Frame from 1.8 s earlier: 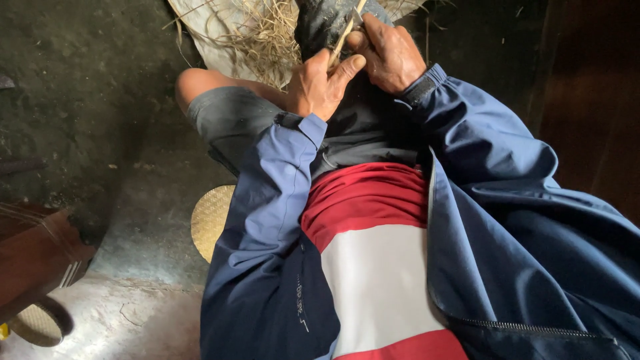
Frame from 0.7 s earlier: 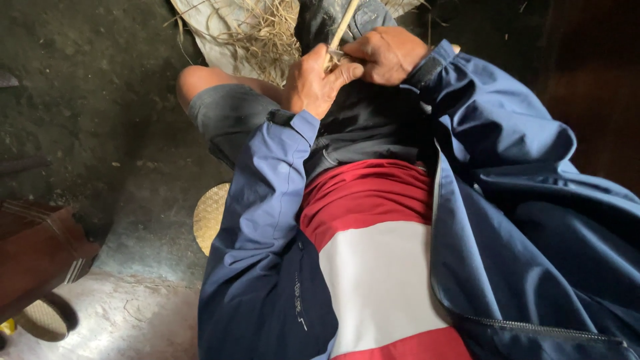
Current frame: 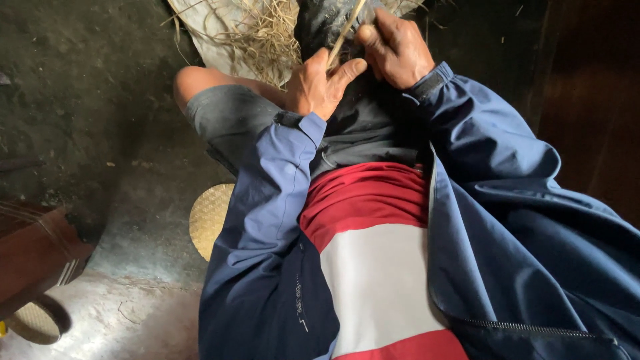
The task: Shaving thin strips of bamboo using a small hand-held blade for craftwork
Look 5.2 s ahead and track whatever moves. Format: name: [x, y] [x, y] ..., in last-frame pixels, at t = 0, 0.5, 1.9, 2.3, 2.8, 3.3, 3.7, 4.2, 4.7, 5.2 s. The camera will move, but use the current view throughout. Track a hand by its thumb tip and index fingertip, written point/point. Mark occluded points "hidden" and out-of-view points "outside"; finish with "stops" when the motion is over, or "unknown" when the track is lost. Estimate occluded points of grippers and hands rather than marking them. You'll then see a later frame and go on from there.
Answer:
knife with wooden handle: [362, 22] [367, 13] [361, 19] [363, 17] [352, 25] [344, 45] [356, 25] [352, 25] [342, 55] [350, 27]
left hand: [363, 63]/[328, 76] [361, 58]/[334, 78] [364, 62]/[331, 75] [360, 54]/[330, 78] [358, 55]/[331, 71] [367, 66]/[344, 65] [363, 60]/[327, 77] [362, 56]/[330, 75] [366, 72]/[333, 76] [360, 58]/[326, 74]
right hand: [359, 31]/[367, 42] [357, 28]/[366, 33] [354, 34]/[370, 41] [353, 30]/[366, 36] [352, 42]/[363, 48] [347, 66]/[364, 59] [350, 42]/[364, 46] [351, 42]/[365, 47] [351, 69]/[370, 64] [352, 44]/[364, 48]

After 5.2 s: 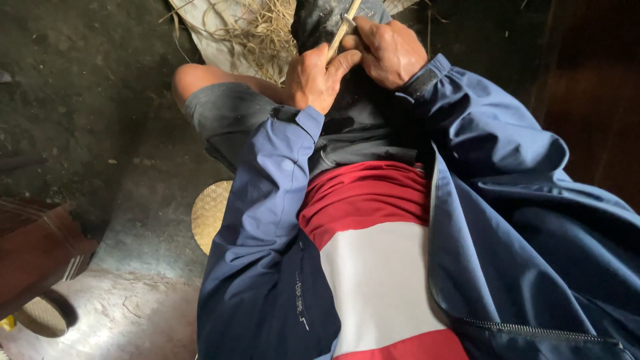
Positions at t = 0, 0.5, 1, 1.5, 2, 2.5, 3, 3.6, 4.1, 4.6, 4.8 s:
knife with wooden handle: [350, 22] [351, 29] [350, 32] [346, 38] [345, 42] [352, 24] [345, 49] [356, 20] [350, 31] [354, 26] [350, 33]
left hand: [360, 55]/[326, 71] [363, 59]/[325, 75] [357, 54]/[320, 76] [355, 55]/[322, 74] [353, 57]/[323, 76] [361, 60]/[328, 77] [367, 70]/[348, 64] [367, 62]/[336, 69] stops
right hand: [352, 40]/[365, 44] [349, 47]/[371, 53] [354, 47]/[368, 45] [354, 46]/[364, 47] [354, 51]/[362, 46] [350, 41]/[366, 46] [351, 60]/[368, 60] [355, 37]/[372, 46] [345, 50]/[364, 52] [351, 45]/[363, 49] [345, 52]/[367, 52]

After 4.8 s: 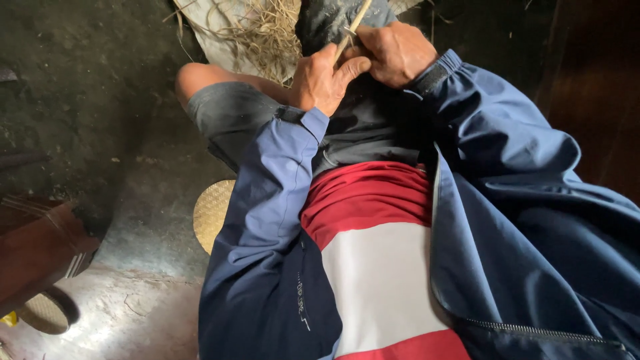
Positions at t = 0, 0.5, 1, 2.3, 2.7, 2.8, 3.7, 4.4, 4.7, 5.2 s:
long thin bamboo strip: [345, 40] [323, 37] [330, 36] [343, 37] [338, 35] [333, 37] [337, 40] [342, 33] [343, 31] [338, 36]
knife with wooden handle: [352, 34] [346, 49] [356, 19] [345, 51] [364, 23] [363, 20] [338, 55] [339, 47] [340, 42] [342, 39]
left hand: [368, 63]/[340, 67] [343, 55]/[331, 48] [355, 55]/[330, 58] [370, 70]/[338, 66] [335, 51]/[343, 53] [327, 51]/[344, 49] [344, 63]/[339, 51] [348, 54]/[337, 63] [350, 50]/[329, 72] [349, 50]/[321, 77]
right hand: [347, 52]/[369, 52] [345, 65]/[372, 61] [351, 37]/[373, 41] [342, 68]/[368, 64] [361, 39]/[358, 52] [372, 27]/[355, 47] [350, 55]/[333, 37] [349, 48]/[344, 53] [349, 40]/[347, 55] [349, 37]/[347, 51]

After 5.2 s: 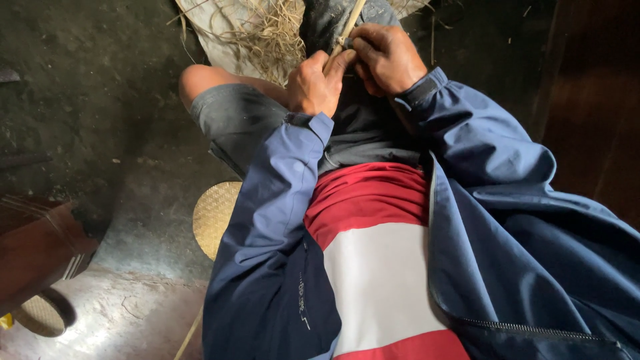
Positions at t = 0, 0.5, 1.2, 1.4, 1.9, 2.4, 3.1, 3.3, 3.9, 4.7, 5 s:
long thin bamboo strip: [342, 39] [335, 37] [334, 40] [335, 41] [331, 41] [327, 37] [332, 37] [332, 37] [336, 27] [338, 30] [347, 20]
knife with wooden handle: [346, 42] [363, 26] [348, 23] [343, 34] [345, 25] [335, 44] [347, 24] [343, 25] [341, 44] [349, 28] [348, 29]
left hand: [352, 53]/[325, 79] [330, 53]/[331, 67] [355, 57]/[328, 71] [356, 57]/[330, 70] [355, 53]/[318, 73] [354, 61]/[330, 62] [353, 55]/[323, 67] [352, 57]/[327, 65] [330, 48]/[339, 47] [334, 39]/[338, 55] [340, 37]/[343, 56]
right hand: [353, 40]/[351, 54] [357, 37]/[351, 53] [350, 48]/[360, 51] [356, 53]/[356, 56] [347, 41]/[359, 53] [351, 65]/[357, 67] [346, 39]/[362, 48] [345, 42]/[361, 51] [341, 59]/[342, 70] [360, 30]/[342, 6] [355, 30]/[348, 16]

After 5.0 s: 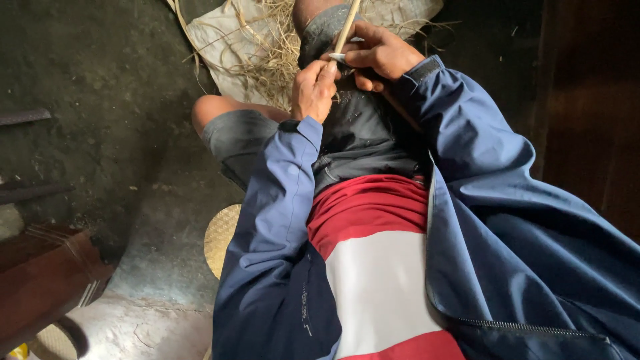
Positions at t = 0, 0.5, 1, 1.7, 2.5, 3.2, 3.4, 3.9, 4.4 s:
long thin bamboo strip: [338, 50] [334, 71] [326, 103] [315, 132] [305, 103] [341, 46] [341, 45] [342, 62] [336, 84]
knife with wooden handle: [339, 57] [341, 58] [344, 57] [344, 57] [343, 55] [343, 60] [342, 59] [347, 49] [351, 47]
left hand: [333, 64]/[337, 81] [328, 86]/[331, 104] [315, 136]/[318, 150] [296, 186]/[298, 201] [301, 130]/[309, 140] [341, 72]/[346, 71] [345, 63]/[348, 67] [341, 77]/[341, 94] [329, 110]/[331, 126]
right hand: [345, 58]/[338, 46] [345, 58]/[341, 51] [348, 56]/[341, 51] [349, 55]/[341, 55] [350, 54]/[338, 39] [349, 62]/[335, 45] [350, 64]/[335, 48] [355, 50]/[347, 47] [359, 47]/[352, 44]

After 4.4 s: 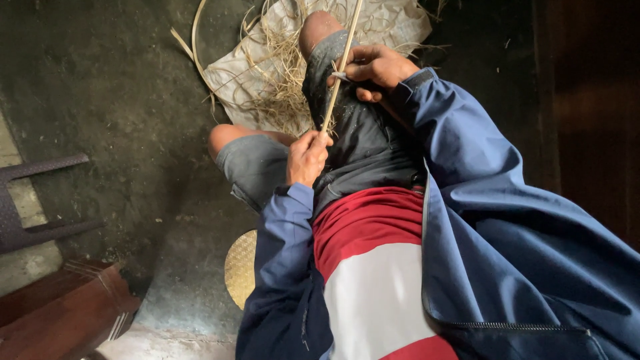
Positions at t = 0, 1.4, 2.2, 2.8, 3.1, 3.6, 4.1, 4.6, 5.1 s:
long thin bamboo strip: [330, 108] [295, 131] [329, 93] [330, 94] [329, 93] [334, 79] [334, 80] [327, 100] [322, 120]
knife with wooden handle: [340, 75] [343, 60] [335, 81] [336, 80] [334, 87] [332, 87] [330, 91] [333, 79] [332, 84]
left hand: [325, 132]/[329, 146] [295, 160]/[298, 173] [329, 111]/[331, 106] [328, 111]/[331, 108] [336, 105]/[330, 93] [338, 91]/[322, 87] [336, 92]/[324, 106] [326, 116]/[325, 134] [314, 150]/[312, 168]
right hand: [347, 74]/[341, 72] [348, 62]/[341, 51] [340, 81]/[335, 82] [340, 80]/[335, 73] [339, 87]/[333, 76] [339, 88]/[330, 76] [337, 90]/[333, 86] [337, 81]/[336, 80] [337, 83]/[335, 82]

